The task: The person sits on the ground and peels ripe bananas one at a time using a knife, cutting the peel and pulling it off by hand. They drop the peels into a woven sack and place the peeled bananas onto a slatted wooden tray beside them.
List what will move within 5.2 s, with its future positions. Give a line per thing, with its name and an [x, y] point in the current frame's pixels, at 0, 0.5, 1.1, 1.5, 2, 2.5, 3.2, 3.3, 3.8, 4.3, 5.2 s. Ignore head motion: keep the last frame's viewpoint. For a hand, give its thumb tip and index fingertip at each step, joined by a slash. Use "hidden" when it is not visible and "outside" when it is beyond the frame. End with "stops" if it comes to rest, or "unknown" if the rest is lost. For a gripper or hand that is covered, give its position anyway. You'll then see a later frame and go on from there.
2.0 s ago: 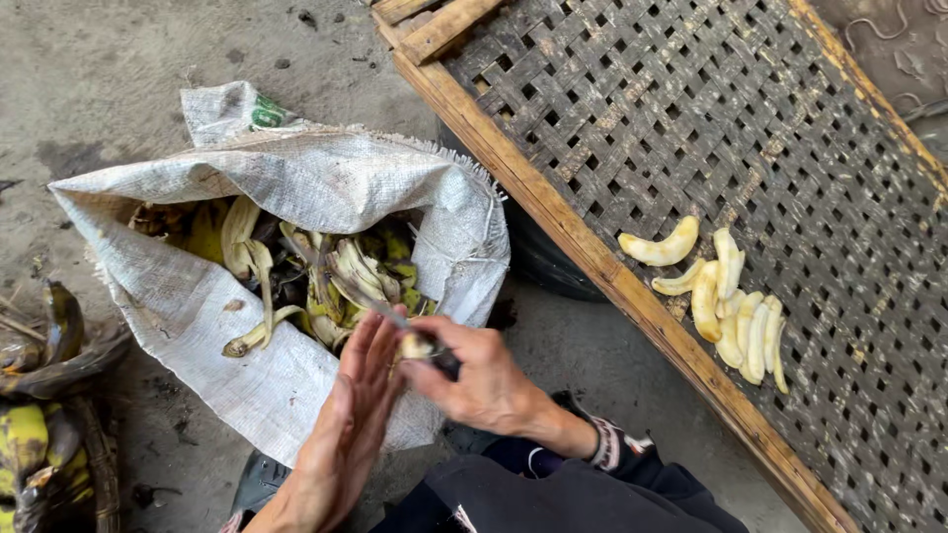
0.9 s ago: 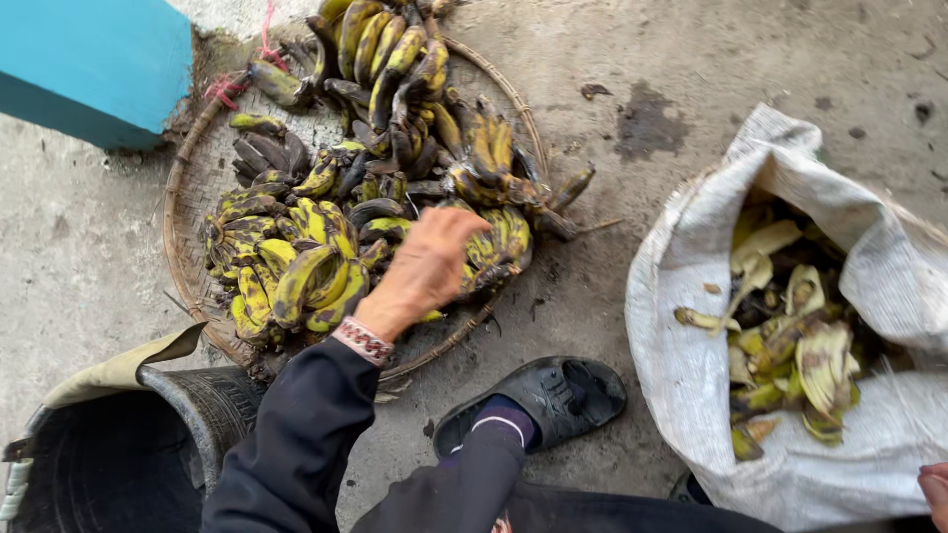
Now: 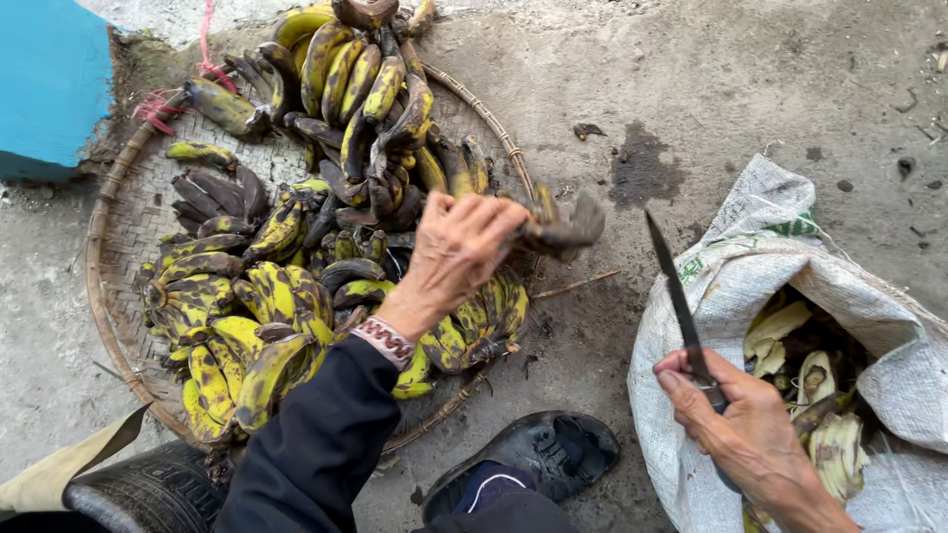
dark-handled kitchen knife: [687, 333] [694, 320] [662, 322] [665, 333] [655, 325] [661, 328] [643, 324] [639, 325] [652, 331] [643, 343] [631, 342]
small cluster of blackened bananas: [518, 219] [263, 165] [529, 128] [476, 125] stops
large bunch of dark overripe bananas: [385, 130] [385, 130] [385, 130] [385, 130] [363, 115] [285, 137] [378, 192] [373, 181] [338, 160] [329, 141] [384, 130]
left hand: [508, 236]/[520, 212] [249, 210]/[216, 187] [505, 143]/[530, 112] [397, 190]/[394, 149] [373, 135]/[356, 93] [241, 126]/[241, 101] [356, 251]/[377, 217] [345, 231]/[362, 196] [309, 183]/[306, 150] [314, 160]/[314, 118] [413, 102]/[393, 112]
right hand: [667, 381]/[659, 375] [663, 364]/[661, 361] [642, 369]/[637, 358] [647, 381]/[646, 367] [636, 373]/[633, 359] [640, 377]/[638, 363] [628, 367]/[627, 352] [626, 368]/[626, 351] [635, 374]/[634, 357] [628, 375]/[632, 355] [623, 379]/[627, 360]

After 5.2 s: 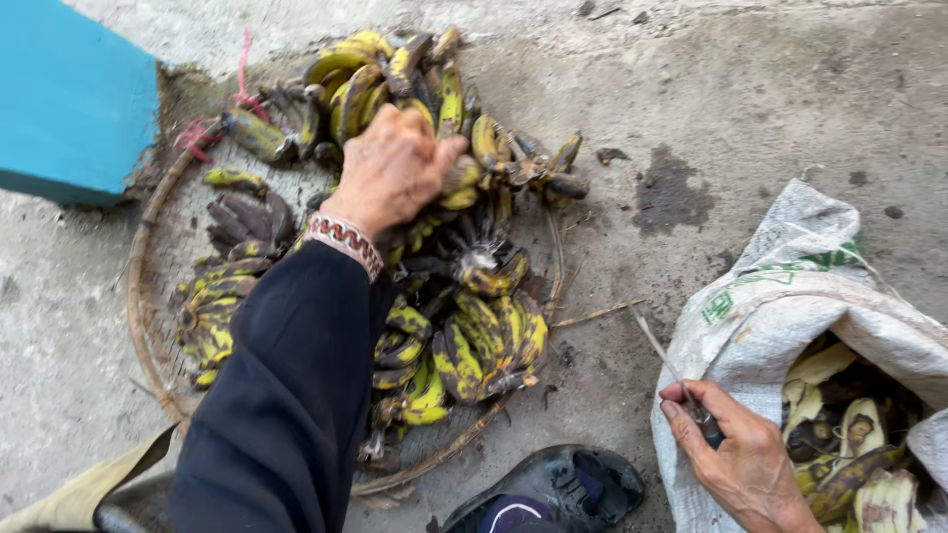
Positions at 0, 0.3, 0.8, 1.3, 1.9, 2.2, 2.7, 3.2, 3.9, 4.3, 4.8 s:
dark-handled kitchen knife: [677, 378] [697, 396] [696, 407] [889, 488] outside outside outside outside outside outside outside
large bunch of dark overripe bananas: [437, 181] [387, 201] stops
single yellow-green banana: [450, 101] [460, 83] [459, 86] [550, 165] outside outside outside outside [750, 385] outside outside
left hand: [461, 150]/[441, 158] [484, 95]/[473, 13] [490, 98]/[473, 55] [545, 159]/[532, 123] outside outside outside outside [759, 387]/[789, 359] outside outside
right hand: [669, 415]/[673, 395] [689, 430]/[695, 411] [691, 456]/[697, 431] outside/[860, 520] outside outside outside outside outside outside outside

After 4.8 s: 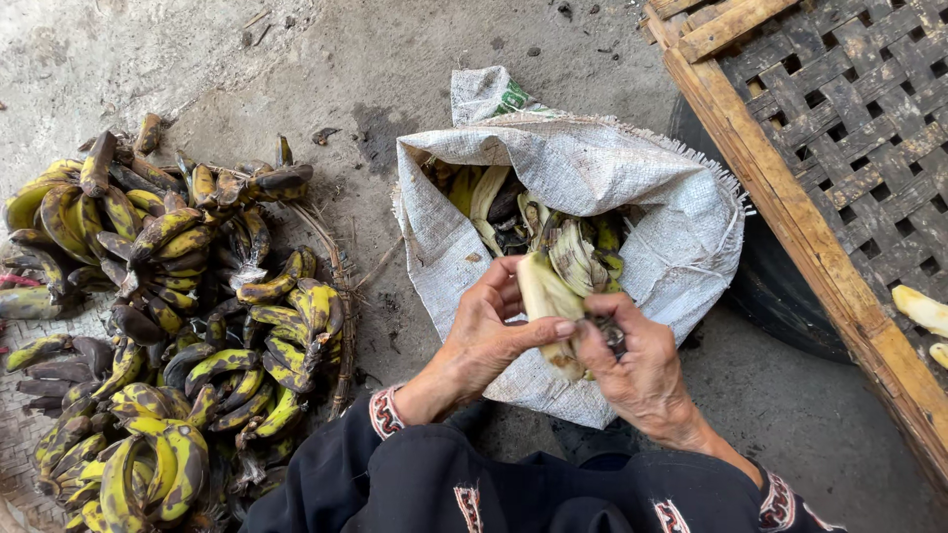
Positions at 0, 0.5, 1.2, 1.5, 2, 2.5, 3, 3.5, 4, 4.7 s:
dark-handled kitchen knife: [607, 333] [604, 341] [631, 288] [767, 256] [529, 323] [522, 343] [505, 332] [503, 317] [497, 290] [563, 312]
single yellow-green banana: [545, 308] [534, 293] [532, 328] [491, 309] [454, 260] [457, 273] [480, 298] [516, 328] [527, 326] [537, 342]
yellow-green spotted banana peel: hidden hidden [569, 308] [685, 239] [550, 229] stops
left hand: [565, 329]/[547, 269] [536, 299]/[526, 246] [536, 321]/[545, 269] [491, 278]/[502, 241] [390, 215]/[425, 202] [393, 224]/[428, 214] [424, 241]/[461, 237] [470, 263]/[508, 268] [474, 268]/[508, 273] [538, 299]/[537, 271]
right hand: [583, 329]/[583, 313] [562, 371]/[575, 322] [592, 331]/[602, 313] [666, 286]/[683, 265] [579, 370]/[554, 325] [560, 375]/[540, 335] [547, 366]/[538, 326] [540, 360]/[539, 312] [549, 352]/[554, 310] [582, 355]/[593, 295]

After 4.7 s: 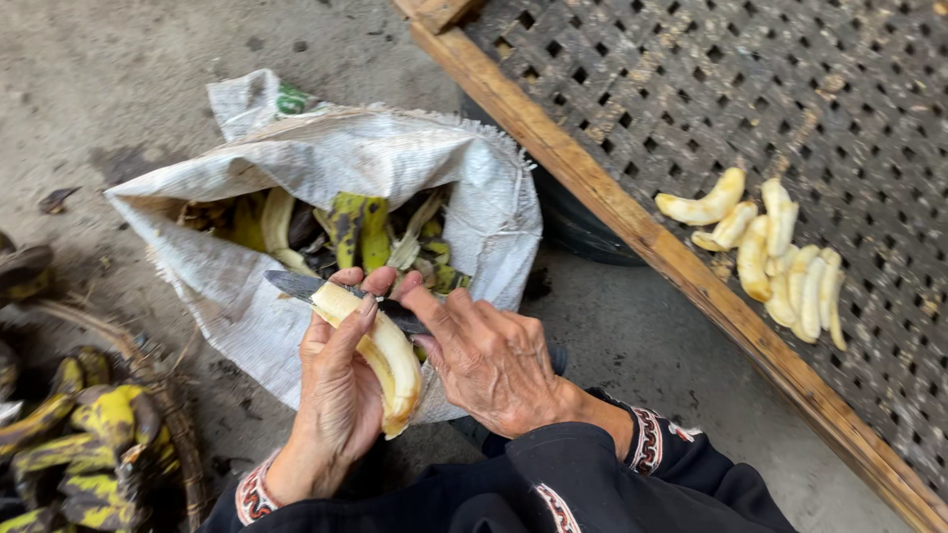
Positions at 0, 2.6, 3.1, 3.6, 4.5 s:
dark-handled kitchen knife: [388, 311] hidden [566, 299] [517, 281] [388, 332]
large bunch of dark overripe bananas: hidden outside [334, 232] [322, 237] [322, 237]
single dark mottled banana: hidden hidden [372, 185] [337, 222] [310, 361]
left hand: [363, 306]/[356, 277] [101, 337]/[86, 298] [422, 314]/[436, 275] [366, 270]/[342, 220] [356, 357]/[320, 341]
right hand: [424, 345]/[409, 285] [643, 272]/[645, 260] [531, 299]/[529, 278] [497, 310]/[484, 297] [414, 346]/[387, 309]

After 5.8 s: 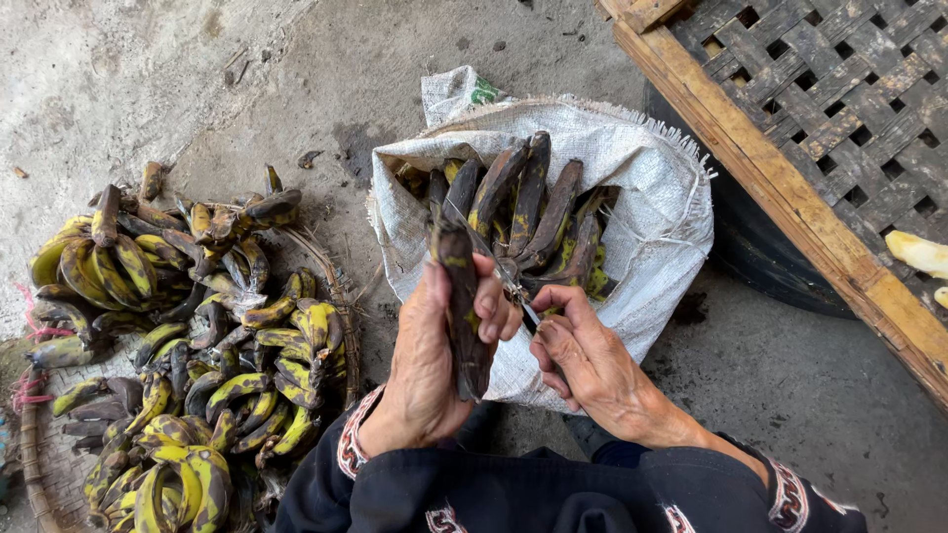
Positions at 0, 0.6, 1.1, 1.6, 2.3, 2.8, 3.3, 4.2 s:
dark-handled kitchen knife: [518, 301] [578, 316] [587, 304] [646, 277] [676, 250] [574, 284] [627, 267] [692, 232]
single dark mottled banana: [462, 308] [537, 314] [550, 356] [482, 276] [402, 245] [526, 292] [536, 304] [542, 313]
left hand: [434, 268]/[485, 269] [564, 320]/[563, 291] [579, 379]/[549, 334] [501, 284]/[488, 238] [378, 235]/[386, 204] [529, 285]/[511, 261] [556, 322]/[550, 270] [551, 319]/[547, 249]
right hand: [546, 327]/[534, 312] [607, 345]/[610, 275] [627, 335]/[588, 307] [627, 324]/[606, 280] [624, 290]/[619, 286] [561, 322]/[576, 317] [588, 321]/[582, 311] [652, 289]/[641, 287]

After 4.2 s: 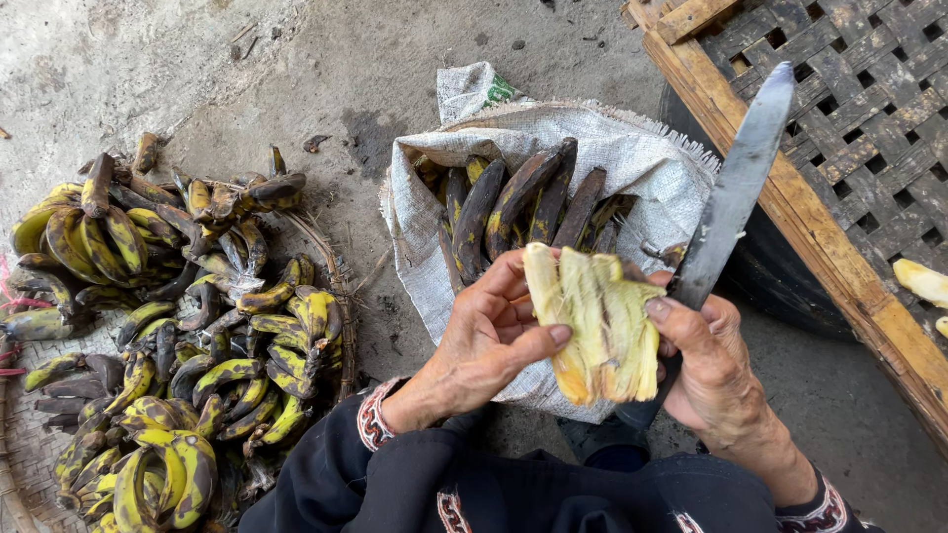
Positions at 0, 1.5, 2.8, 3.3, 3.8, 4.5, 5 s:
dark-handled kitchen knife: [708, 252] [640, 287] [774, 273] [606, 358] [550, 346] [541, 322] [522, 317]
single dark mottled banana: [554, 323] [565, 290] [525, 290] [477, 255] [474, 254] [506, 273] [529, 309]
wide banana peel with pale inside: [613, 326] [629, 201] stops
left hand: [567, 330]/[565, 258] [585, 348]/[555, 243] [531, 308]/[514, 240] [428, 210]/[469, 198] [420, 210]/[461, 203] [452, 228]/[486, 224] [483, 234]/[511, 241]
right hand: [664, 305]/[653, 303] [591, 321]/[596, 308] [687, 309]/[678, 283] [606, 365]/[580, 324] [593, 381]/[580, 340] [580, 361]/[574, 322] [575, 361]/[571, 321]

